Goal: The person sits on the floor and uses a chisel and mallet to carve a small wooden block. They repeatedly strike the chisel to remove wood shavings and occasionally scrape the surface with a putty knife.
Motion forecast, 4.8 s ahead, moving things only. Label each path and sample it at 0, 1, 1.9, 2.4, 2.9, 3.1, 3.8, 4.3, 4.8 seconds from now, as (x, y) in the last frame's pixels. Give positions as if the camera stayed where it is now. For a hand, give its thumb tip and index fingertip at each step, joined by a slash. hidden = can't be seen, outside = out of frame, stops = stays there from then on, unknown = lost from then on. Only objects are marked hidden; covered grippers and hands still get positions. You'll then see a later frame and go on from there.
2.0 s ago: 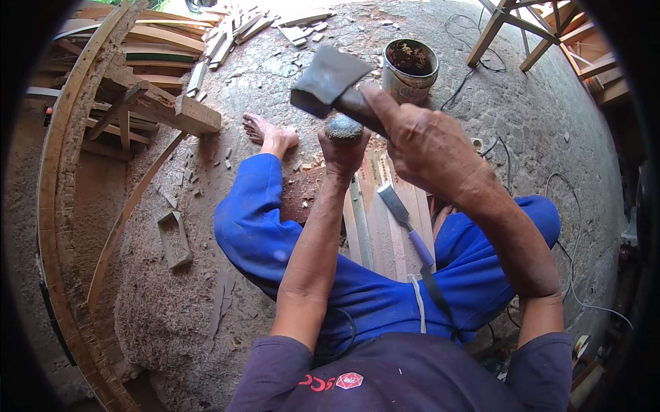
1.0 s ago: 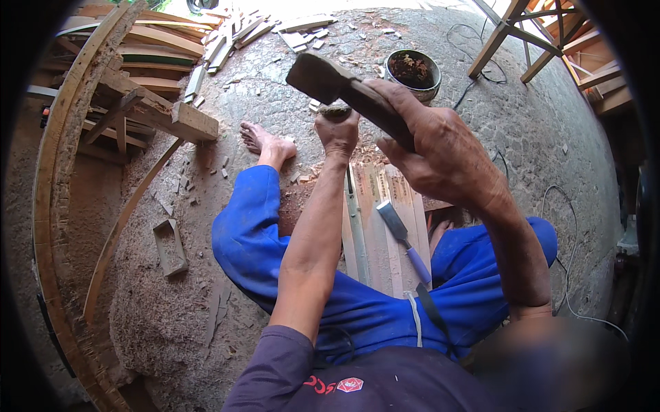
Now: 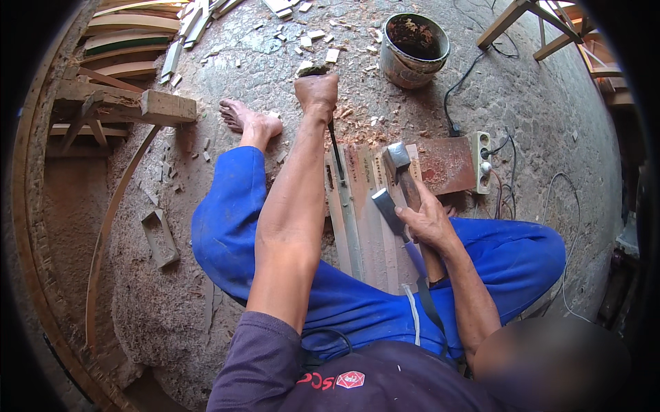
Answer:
hatchet with wooden handle: (406, 181) (409, 174) (409, 176) (412, 173) (425, 159) (426, 162) (411, 153) (348, 140) (336, 99)
long chisel with mushroomed handle: (329, 122) (320, 106) (313, 108) (314, 112) (290, 124) (303, 121) (318, 122) (322, 121) (327, 120)
left hand: (330, 79)/(330, 86) (355, 94)/(343, 106) (345, 97)/(340, 111) (345, 105)/(337, 116) (322, 109)/(316, 119) (332, 110)/(325, 120) (343, 113)/(336, 117) (355, 123)/(346, 112) (361, 117)/(347, 110)
right hand: (401, 212)/(408, 184) (398, 201)/(407, 176) (397, 199)/(403, 179) (398, 196)/(403, 176) (408, 193)/(411, 164) (409, 196)/(413, 168) (412, 200)/(421, 143) (398, 179)/(372, 128) (401, 168)/(365, 103)

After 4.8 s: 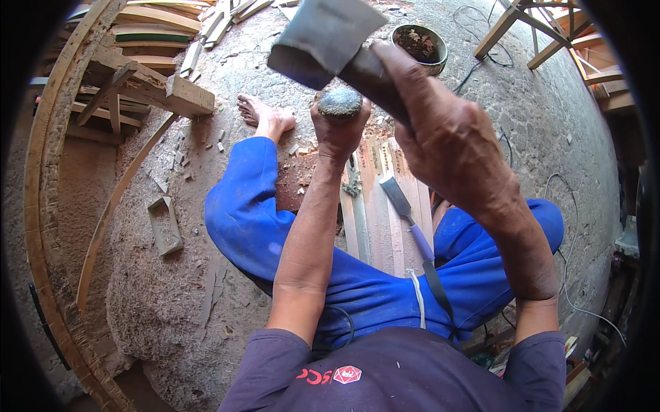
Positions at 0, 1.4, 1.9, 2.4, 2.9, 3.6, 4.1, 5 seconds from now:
hatchet with wooden handle: (356, 67) (364, 110) (568, 33) (367, 88) (384, 151) (348, 82) (418, 166) (408, 172)
long chisel with mushroomed handle: (339, 104) hidden (349, 117) (354, 143) (360, 172) (343, 145) (335, 119) (336, 91)
left hand: (369, 102)/(357, 96) (375, 117)/(364, 105) (373, 116)/(363, 116) (364, 100)/(357, 99) (383, 148)/(368, 133) (361, 90)/(355, 90) (345, 83)/(344, 87) (373, 81)/(356, 89)
right hand: (406, 125)/(378, 67) (412, 137)/(403, 93) (467, 21)/outside (412, 140)/(401, 73) (416, 184)/(405, 147) (394, 121)/(380, 88) (419, 193)/(423, 160) (401, 198)/(405, 175)

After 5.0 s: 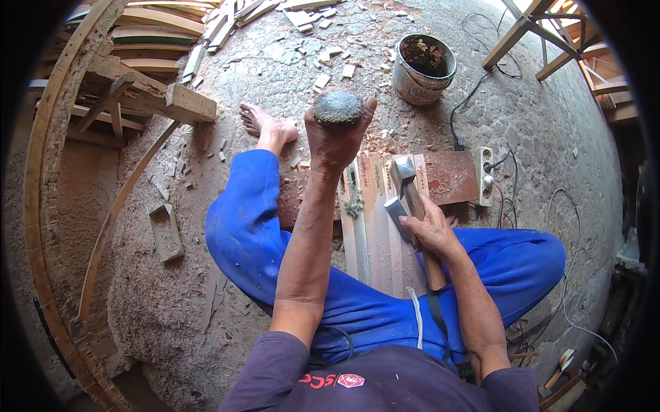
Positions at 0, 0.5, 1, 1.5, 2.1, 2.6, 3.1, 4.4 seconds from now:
hatchet with wooden handle: (410, 193) (413, 193) (413, 193) (412, 193) (416, 194) (424, 160) (360, 157) (374, 165)
long chisel with mushroomed handle: (338, 111) (342, 117) (335, 115) (341, 116) (317, 116) (346, 124) hidden hidden
left hand: (378, 102)/(359, 110) (376, 111)/(362, 123) (364, 105)/(354, 118) (370, 111)/(355, 116) (350, 111)/(342, 117) (373, 125)/(361, 128) (376, 141)/(370, 133) (379, 149)/(371, 142)
right hand: (403, 220)/(408, 195) (403, 220)/(408, 193) (402, 220)/(407, 194) (402, 220)/(409, 193) (407, 218)/(410, 197) (416, 205)/(426, 155) (407, 189)/(384, 147) (420, 197)/(404, 148)

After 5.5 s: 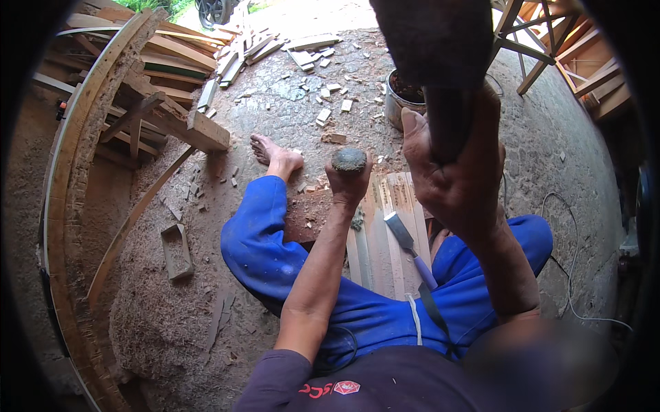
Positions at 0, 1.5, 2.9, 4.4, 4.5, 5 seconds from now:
hatchet with wooden handle: (445, 88) (424, 206) (401, 206) (362, 162) (362, 155) (358, 150)
long chisel with mushroomed handle: (349, 161) (344, 154) (342, 141) hidden hidden hidden
left hand: (370, 154)/(363, 157) (367, 132)/(359, 138) (368, 137)/(356, 142) (369, 154)/(365, 150) (365, 147)/(361, 144) (371, 149)/(363, 146)
right hand: (406, 137)/(426, 75) (417, 231)/(423, 206) (393, 229)/(397, 211) (398, 196)/(381, 154) (398, 190)/(383, 143) (399, 177)/(383, 130)

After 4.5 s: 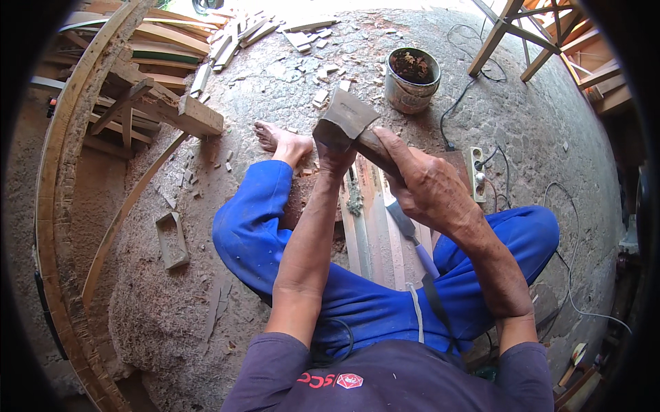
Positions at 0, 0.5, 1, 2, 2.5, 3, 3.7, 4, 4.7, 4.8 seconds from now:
hatchet with wooden handle: (361, 137) (356, 132) (508, 53) (391, 181) (370, 175) (365, 135) (442, 188) (423, 184) (407, 191) (407, 190)
long chisel with mushroomed handle: hidden hidden (347, 138) hidden hidden hidden (341, 135) (329, 111) stops
left hand: (364, 129)/(360, 125) (370, 130)/(362, 128) (372, 136)/(360, 133) (373, 157)/(367, 145) (372, 166)/(368, 159) (361, 122)/(353, 116) (349, 106)/(345, 111) (346, 85)/(339, 83) (360, 101)/(353, 107) (358, 104)/(350, 109)
right hand: (399, 175)/(383, 125) (401, 161)/(384, 110) (424, 93)/(451, 14) (414, 214)/(401, 172) (410, 203)/(390, 167) (399, 149)/(390, 130) (435, 218)/(439, 187) (416, 213)/(417, 194) (400, 215)/(402, 203) (400, 215)/(402, 203)

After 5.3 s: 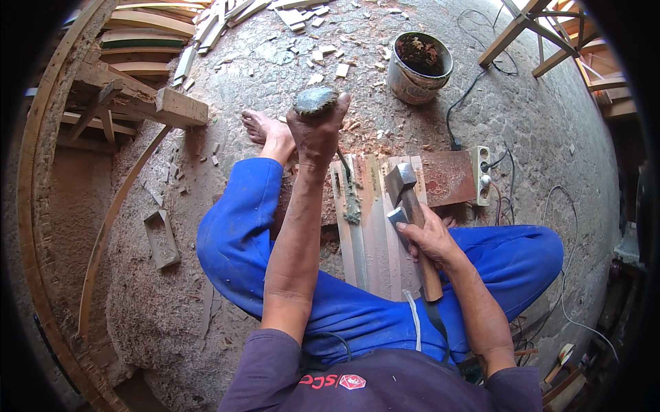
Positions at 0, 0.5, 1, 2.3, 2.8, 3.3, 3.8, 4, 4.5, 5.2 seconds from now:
hatchet with wooden handle: (408, 199) (410, 198) (423, 180) (379, 153) (376, 144) (569, 72) (371, 63) (372, 77) (423, 178) (426, 193)
long chisel with mushroomed handle: (318, 106) (342, 98) (343, 109) hidden hidden (345, 131) (344, 103) (330, 118) (341, 126) (322, 128)
left hand: (340, 95)/(337, 101) (366, 97)/(358, 102) (370, 112)/(362, 114) (370, 127)/(364, 117) (373, 132)/(365, 124) (373, 133)/(359, 128) (367, 108)/(360, 110) (347, 88)/(343, 91) (344, 95)/(342, 99) (352, 118)/(338, 124)
right hand: (399, 227)/(402, 212) (400, 226)/(402, 211) (410, 219)/(417, 182) (416, 193)/(406, 139) (416, 167)/(409, 121) (494, 137)/(504, 81) (410, 125)/(399, 74) (408, 128)/(398, 78) (428, 215)/(423, 172) (420, 231)/(427, 189)

